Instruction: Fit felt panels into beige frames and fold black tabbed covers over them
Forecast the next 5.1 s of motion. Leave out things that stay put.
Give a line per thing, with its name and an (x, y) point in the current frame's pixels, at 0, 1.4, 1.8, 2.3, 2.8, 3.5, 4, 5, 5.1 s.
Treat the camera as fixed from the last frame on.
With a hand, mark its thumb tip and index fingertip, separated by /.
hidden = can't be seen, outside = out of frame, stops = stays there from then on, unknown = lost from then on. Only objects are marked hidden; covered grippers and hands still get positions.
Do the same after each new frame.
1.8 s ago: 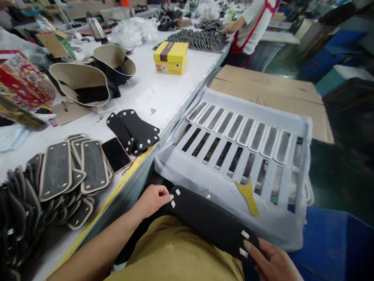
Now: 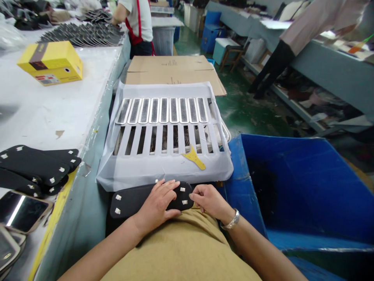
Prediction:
black oval cover with white tabs: (151, 201) (151, 201) (152, 202) (153, 200) (153, 201) (155, 200) (147, 198) (141, 201) (141, 200)
left hand: (176, 210)/(175, 202) (179, 210)/(183, 197) (181, 211)/(188, 197) (182, 210)/(189, 198) (183, 211)/(189, 199) (144, 213)/(141, 189) (108, 204)/(105, 213) (106, 208)/(103, 216) (106, 208)/(102, 216)
right hand: (191, 195)/(195, 201) (191, 193)/(196, 200) (191, 195)/(196, 202) (192, 194)/(198, 201) (199, 196)/(203, 204) (180, 208)/(178, 179) (161, 209)/(157, 185) (128, 213)/(118, 196) (129, 212)/(119, 196)

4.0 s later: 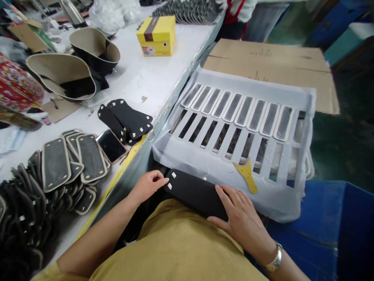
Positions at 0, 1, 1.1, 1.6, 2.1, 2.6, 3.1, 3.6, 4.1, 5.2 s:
left hand: (168, 180)/(162, 185) (164, 182)/(159, 187) (165, 182)/(159, 187) (165, 181)/(159, 185) (168, 176)/(169, 174) (170, 180)/(170, 173) (171, 181)/(171, 171) (170, 205)/(183, 202) (169, 203)/(178, 197) (177, 199)/(180, 170)
right hand: (211, 216)/(215, 189) (179, 197)/(176, 177) (179, 197)/(176, 178) (179, 196)/(175, 178) (177, 197)/(173, 181) (195, 209)/(192, 191) (227, 225)/(225, 207) (192, 221)/(185, 204) (217, 231)/(211, 214) (192, 203)/(198, 180)

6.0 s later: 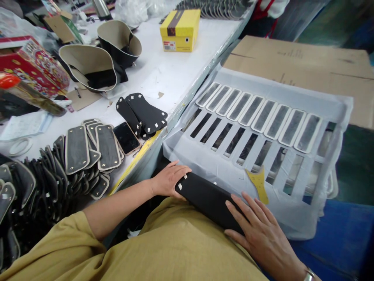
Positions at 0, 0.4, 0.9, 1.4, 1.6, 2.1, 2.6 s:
black oval cover with white tabs: (213, 202) (214, 203) (217, 205) (217, 204) (215, 209) (209, 200) (226, 199)
left hand: (187, 200)/(192, 171) (195, 214)/(211, 187) (193, 215)/(204, 195) (185, 175)/(188, 170) (182, 180)/(185, 173) (210, 226)/(233, 197) (221, 220)/(246, 185)
right hand: (229, 228)/(227, 203) (256, 218)/(255, 202) (256, 229)/(252, 212) (261, 223)/(255, 211) (259, 230)/(255, 215) (241, 213)/(231, 211) (265, 241)/(253, 223)

